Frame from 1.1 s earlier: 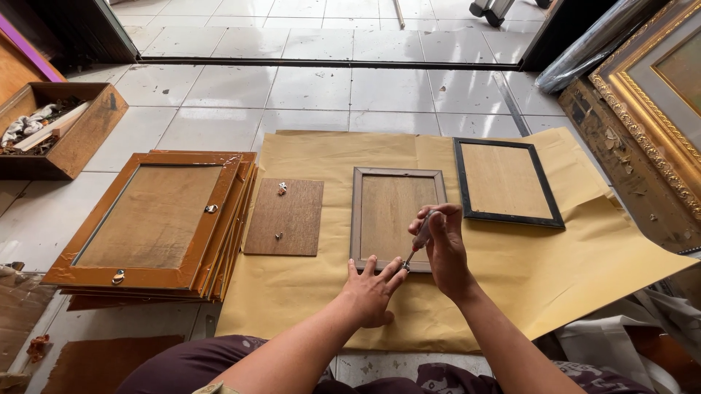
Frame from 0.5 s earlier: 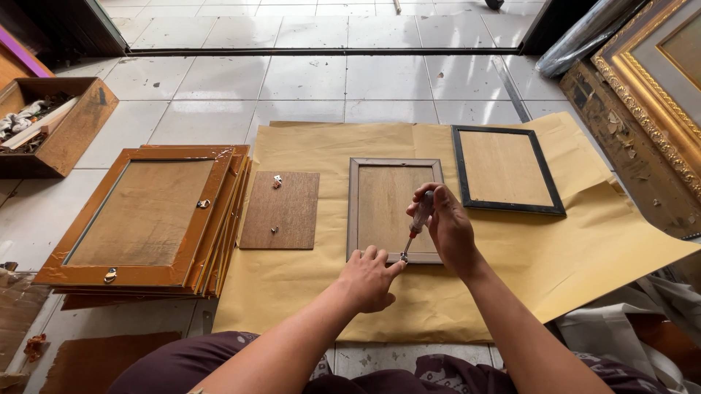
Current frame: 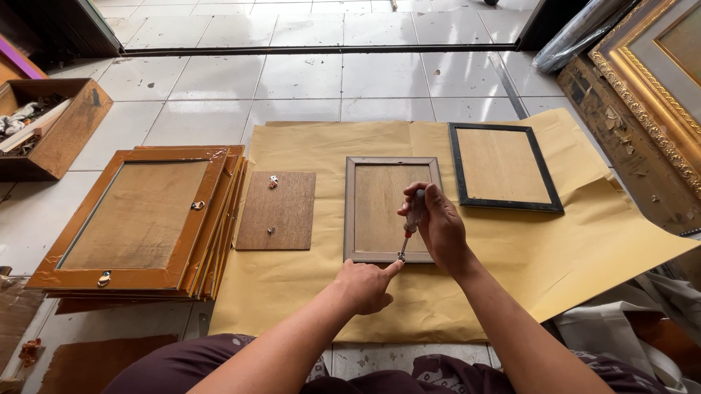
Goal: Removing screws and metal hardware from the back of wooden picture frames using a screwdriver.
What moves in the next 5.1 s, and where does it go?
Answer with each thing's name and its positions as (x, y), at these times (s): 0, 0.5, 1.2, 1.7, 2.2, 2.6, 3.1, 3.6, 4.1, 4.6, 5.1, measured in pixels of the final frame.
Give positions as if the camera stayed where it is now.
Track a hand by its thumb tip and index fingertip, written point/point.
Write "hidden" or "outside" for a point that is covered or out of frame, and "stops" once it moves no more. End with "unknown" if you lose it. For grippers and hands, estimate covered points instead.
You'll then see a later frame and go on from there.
screwdriver with red-collared handle: (412, 223) (411, 228) (412, 228) (411, 227) (411, 223) (409, 223) (407, 222) (408, 217) (417, 218) (432, 208) (441, 256)
right hand: (436, 187)/(410, 190) (439, 189)/(408, 200) (425, 193)/(426, 190) (424, 193)/(418, 189) (426, 178)/(419, 180) (424, 175)/(417, 178) (424, 173)/(413, 176) (428, 168)/(410, 175) (453, 166)/(424, 171) (399, 214)/(405, 210) (401, 254)/(401, 256)

